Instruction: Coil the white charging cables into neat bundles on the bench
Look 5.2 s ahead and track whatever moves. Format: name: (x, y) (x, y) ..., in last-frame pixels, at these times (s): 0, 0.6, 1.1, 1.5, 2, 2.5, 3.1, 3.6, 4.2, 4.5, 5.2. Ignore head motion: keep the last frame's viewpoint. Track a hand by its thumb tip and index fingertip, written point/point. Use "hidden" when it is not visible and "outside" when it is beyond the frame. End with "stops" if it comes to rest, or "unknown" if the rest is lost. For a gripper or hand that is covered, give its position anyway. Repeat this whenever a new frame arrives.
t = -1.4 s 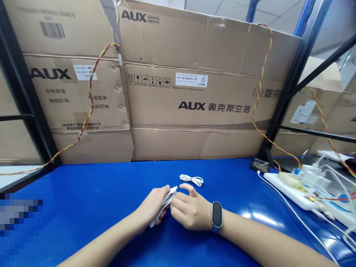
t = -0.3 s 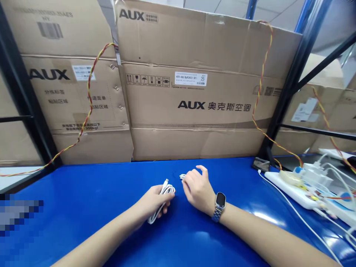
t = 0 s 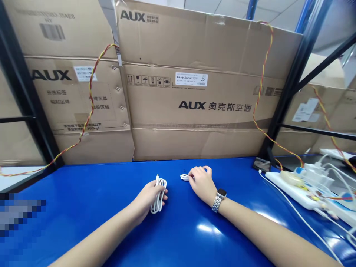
white charging cable: (159, 195) (164, 197) (166, 202) (170, 206) (173, 208) (174, 210) (173, 209) (173, 207) (157, 194) (163, 163) (120, 209)
left hand: (167, 186)/(167, 185) (174, 185)/(174, 185) (174, 185)/(172, 185) (175, 187)/(178, 190) (179, 190)/(185, 191) (178, 193)/(186, 195) (174, 188)/(180, 195) (172, 188)/(176, 194) (121, 165)/(124, 167) unknown
right hand: (191, 174)/(191, 178) (179, 189)/(174, 183) (176, 191)/(179, 195) (174, 195)/(176, 193) (176, 194)/(180, 196) (178, 197)/(181, 198) (176, 194)/(181, 198) (174, 198)/(175, 198) (207, 178)/(205, 181) (297, 173)/(294, 172) (219, 185)/(217, 186)

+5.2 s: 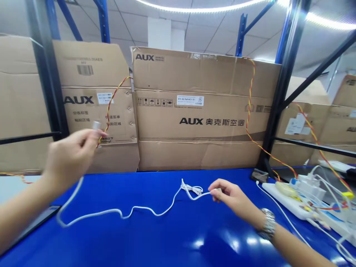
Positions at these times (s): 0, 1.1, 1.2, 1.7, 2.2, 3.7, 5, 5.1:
white charging cable: (133, 208) (167, 213) (168, 214) (174, 217) (174, 209) (172, 179) (180, 181) (177, 186)
right hand: (212, 191)/(210, 192) (181, 195)/(183, 197) (183, 192)/(184, 194) (184, 200)/(184, 200) (185, 198)/(185, 198) (192, 184)/(197, 188) (215, 161)/(219, 169) (208, 164)/(212, 172)

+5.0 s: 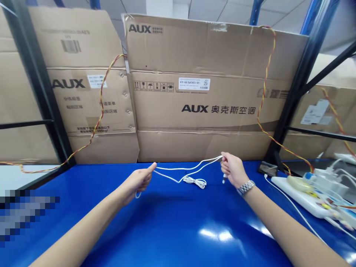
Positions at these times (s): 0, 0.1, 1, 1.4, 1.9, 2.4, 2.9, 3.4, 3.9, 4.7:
white charging cable: (181, 174) (177, 180) (179, 199) (176, 194) (162, 200) (158, 202) (154, 200) (154, 202) (154, 202) (166, 205)
left hand: (157, 165)/(147, 180) (154, 161)/(144, 177) (183, 217)/(172, 216) (185, 206)/(176, 213) (176, 188)/(165, 194) (167, 178)/(165, 192) (161, 173)/(157, 186) (159, 174)/(157, 185) (165, 176)/(161, 188) (181, 209)/(178, 203)
right hand: (221, 152)/(225, 161) (213, 156)/(218, 165) (198, 169)/(201, 183) (199, 169)/(201, 182) (172, 227)/(177, 231) (171, 224)/(175, 227) (178, 202)/(178, 202) (181, 211)/(177, 206) (178, 210)/(178, 206) (181, 193)/(178, 195)

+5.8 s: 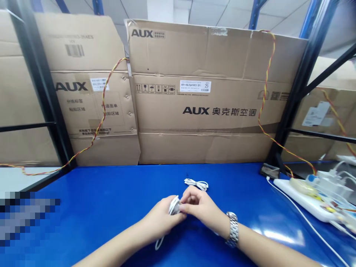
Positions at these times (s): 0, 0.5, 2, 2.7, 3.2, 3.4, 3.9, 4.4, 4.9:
white charging cable: (171, 211) (172, 203) (165, 192) (166, 192) (169, 194) (170, 193) (176, 207) (175, 204) (174, 198)
black twist tie: (187, 175) (187, 175) (187, 175) (187, 175) (187, 175) (191, 177) (179, 198) (176, 204) (174, 198)
left hand: (187, 214)/(182, 211) (187, 209)/(181, 204) (179, 190)/(169, 197) (179, 191)/(170, 197) (184, 194)/(174, 197) (185, 194)/(174, 198) (177, 186)/(183, 210) (175, 185)/(180, 204) (174, 183)/(183, 194)
right hand: (179, 206)/(183, 204) (181, 202)/(178, 196) (201, 173)/(200, 175) (193, 180)/(192, 179) (192, 180)/(191, 180) (194, 177)/(193, 180) (185, 197)/(182, 201) (184, 207)/(181, 216) (183, 198)/(185, 203)

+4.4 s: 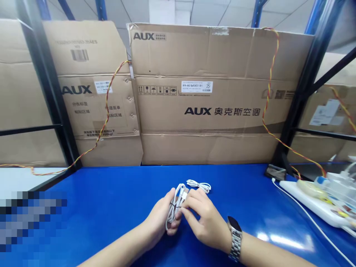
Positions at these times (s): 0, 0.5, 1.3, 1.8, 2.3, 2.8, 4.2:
white charging cable: (176, 205) (176, 199) (180, 200) (190, 207) (186, 203) (188, 208) (180, 201)
left hand: (176, 186)/(181, 206) (176, 184)/(184, 196) (181, 190)/(179, 216) (186, 207)/(193, 195) (183, 205)/(186, 187) (185, 208)/(188, 189) (181, 193)/(182, 208)
right hand: (186, 209)/(182, 217) (184, 199)/(186, 204) (189, 203)/(193, 203) (189, 186)/(185, 203) (188, 190)/(183, 200) (185, 200)/(181, 201) (183, 199)/(180, 196)

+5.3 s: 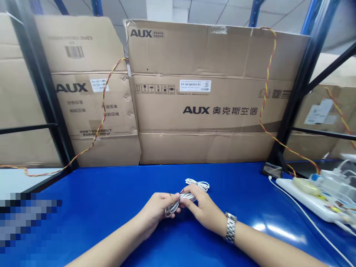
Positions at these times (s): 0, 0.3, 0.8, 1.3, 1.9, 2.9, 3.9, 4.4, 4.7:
white charging cable: (179, 202) (179, 203) (178, 210) (185, 210) (182, 213) (183, 206) (182, 198) (167, 182) (165, 184)
black twist tie: (179, 200) (179, 200) (177, 210) (179, 204) (182, 213) (184, 205) (183, 197) (167, 181) (165, 183)
left hand: (181, 193)/(183, 205) (179, 188)/(185, 203) (181, 194)/(182, 213) (179, 203)/(181, 213) (181, 203)/(175, 219) (182, 204)/(183, 211) (178, 189)/(179, 197) (165, 180)/(164, 176) (160, 185)/(160, 176)
right hand: (183, 199)/(181, 198) (184, 200)/(181, 198) (185, 215)/(179, 210) (183, 217)/(184, 214) (181, 228)/(186, 216) (187, 203)/(189, 208) (189, 199)/(186, 195) (201, 186)/(204, 185) (199, 185)/(201, 185)

